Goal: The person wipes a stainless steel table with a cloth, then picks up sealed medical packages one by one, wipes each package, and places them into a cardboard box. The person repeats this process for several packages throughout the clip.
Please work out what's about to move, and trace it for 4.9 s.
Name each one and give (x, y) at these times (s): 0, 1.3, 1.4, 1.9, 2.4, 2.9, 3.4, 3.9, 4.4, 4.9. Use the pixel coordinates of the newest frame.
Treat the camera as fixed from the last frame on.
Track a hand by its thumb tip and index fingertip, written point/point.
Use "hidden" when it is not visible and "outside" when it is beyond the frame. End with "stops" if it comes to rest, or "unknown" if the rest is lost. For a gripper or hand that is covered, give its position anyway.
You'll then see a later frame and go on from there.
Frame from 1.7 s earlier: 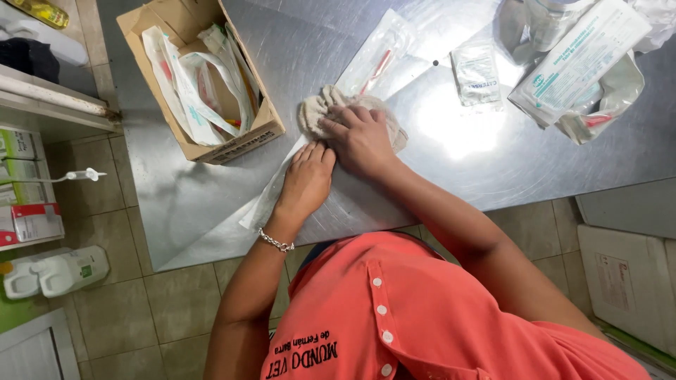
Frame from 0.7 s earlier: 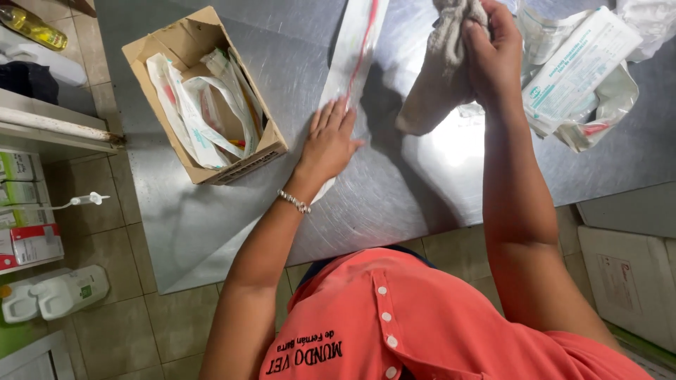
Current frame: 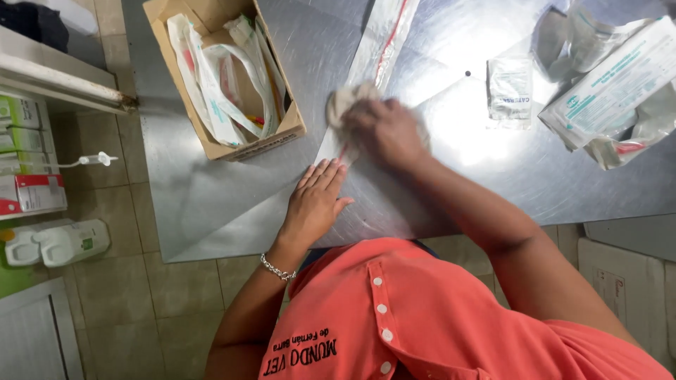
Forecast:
beige cloth: (364, 111) (475, 127) (471, 130) (331, 162) (411, 34) (386, 77) (372, 92) (357, 111) (321, 154) (384, 185)
long Foley catheter package with blue stripe: (364, 74) (360, 72) (343, 74) (346, 91) (340, 107) (344, 98) (344, 104) (329, 134) (326, 122) (416, 132)
left hand: (352, 200)/(343, 169) (325, 175)/(323, 164) (323, 179)/(320, 178) (302, 208)/(305, 221) (291, 210)/(292, 220) (291, 206)/(290, 218) (292, 206)/(289, 212) (280, 208)/(282, 210) (273, 211)/(269, 195) (428, 210)/(433, 191)
right hand: (356, 128)/(348, 119) (503, 117)/(491, 88) (496, 120)/(483, 91) (310, 181)/(303, 170) (390, 25)/(388, 27) (371, 76)/(363, 71) (358, 103)/(351, 89) (337, 124)/(330, 112) (312, 166)/(306, 155) (428, 176)/(458, 124)

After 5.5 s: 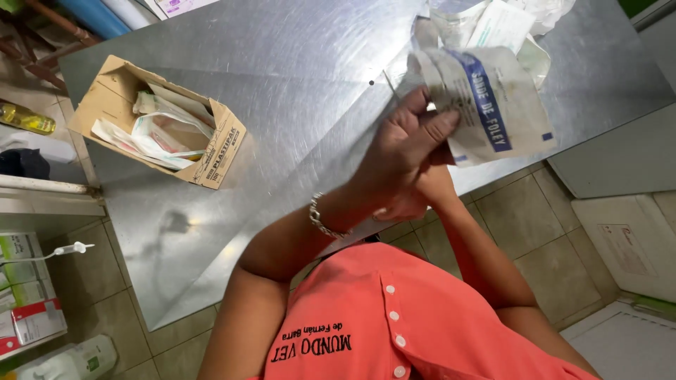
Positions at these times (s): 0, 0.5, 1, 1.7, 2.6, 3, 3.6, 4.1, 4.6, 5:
beige cloth: (407, 203) (459, 180) (449, 188) (313, 136) (327, 110) (344, 69) (371, 68) (374, 67) (379, 63) (389, 78)
long Foley catheter package with blue stripe: (470, 90) (316, 95) (300, 123) (293, 137) (293, 135) (292, 136) (295, 132) (299, 130) (297, 136) (291, 142)
left hand: (461, 112)/(467, 100) (244, 34)/(231, 54) unknown
right hand: (409, 146)/(410, 161) (477, 137)/(461, 141) (473, 148)/(452, 147) (315, 134)/(314, 112) (316, 105)/(321, 100) (337, 57)/(342, 62) (356, 71)/(353, 66) (348, 66)/(341, 62) (367, 48)/(357, 43) (341, 86)/(318, 69)

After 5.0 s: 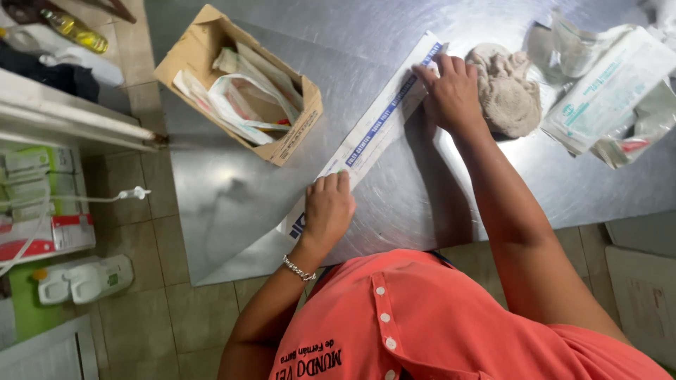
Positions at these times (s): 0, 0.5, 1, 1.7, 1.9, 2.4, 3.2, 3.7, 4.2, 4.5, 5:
long Foley catheter package with blue stripe: (368, 137) (346, 133) (349, 132) (268, 166) (266, 163) (390, 91) (323, 106) (328, 92) (331, 102) (327, 108) (318, 85)
open cardboard box: (241, 87) (241, 87) (241, 87) (241, 87) (241, 87) (275, 98) (337, 114) stops
left hand: (353, 197)/(345, 175) (317, 194)/(324, 158) (316, 186)/(300, 198) (258, 169)/(252, 143) (218, 171)/(236, 132) (297, 168)/(307, 171) (341, 156)/(337, 161) (342, 104)/(328, 98) (308, 98)/(300, 101) (310, 137)/(304, 148) (316, 127)/(303, 120)
right hand: (436, 89)/(418, 64) (411, 114)/(385, 100) (425, 101)/(419, 76) (315, 203)/(329, 158) (312, 209)/(324, 162) (393, 125)/(412, 67) (340, 149)/(351, 126) (357, 134)/(360, 124) (368, 121)/(361, 118) (342, 112)/(350, 121) (329, 122)/(337, 116)

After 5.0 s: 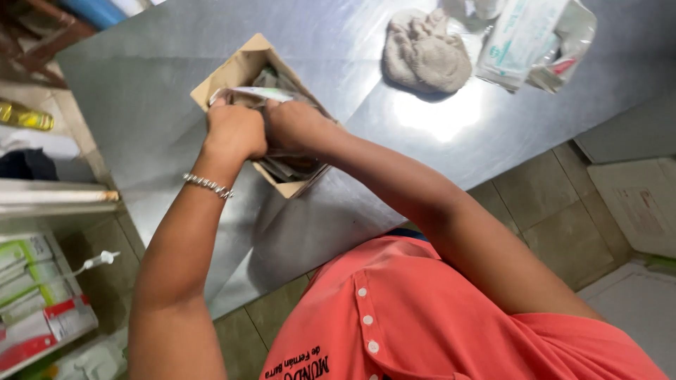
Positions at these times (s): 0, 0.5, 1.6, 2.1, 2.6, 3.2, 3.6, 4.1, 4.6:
long Foley catheter package with blue stripe: (251, 97) (281, 117) (281, 117) (281, 117) (281, 117) (261, 131) (270, 130) (266, 135) (252, 138)
flat white packages with teal print: (521, 37) (521, 37) (500, 57) (471, 82) (384, 100) (339, 67) (346, 66) (247, 70) (263, 95)
left hand: (261, 137)/(248, 135) (326, 138)/(325, 123) (501, 71)/(501, 97) (483, 82)/(489, 107) (395, 144)/(382, 117) (276, 138)/(287, 138) (290, 119)/(304, 111) (288, 120)/(293, 131) (289, 126)/(291, 125)
right hand: (272, 129)/(279, 121) (438, 72)/(448, 47) (552, 64)/(572, 12) (529, 85)/(502, 42) (425, 127)/(417, 69) (365, 93)/(359, 5) (369, 99)/(378, 14) (309, 114)/(279, 86) (299, 125)/(265, 90)

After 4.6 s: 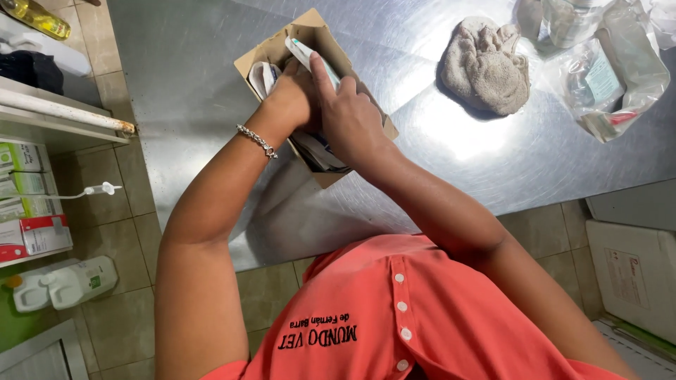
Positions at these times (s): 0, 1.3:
long Foley catheter package with blue stripe: (287, 106) (412, 94)
flat white packages with teal print: (315, 63) (441, 63)
left hand: (327, 104)/(329, 104) (504, 106)/(524, 94)
right hand: (339, 105)/(317, 59) (670, 74)/outside

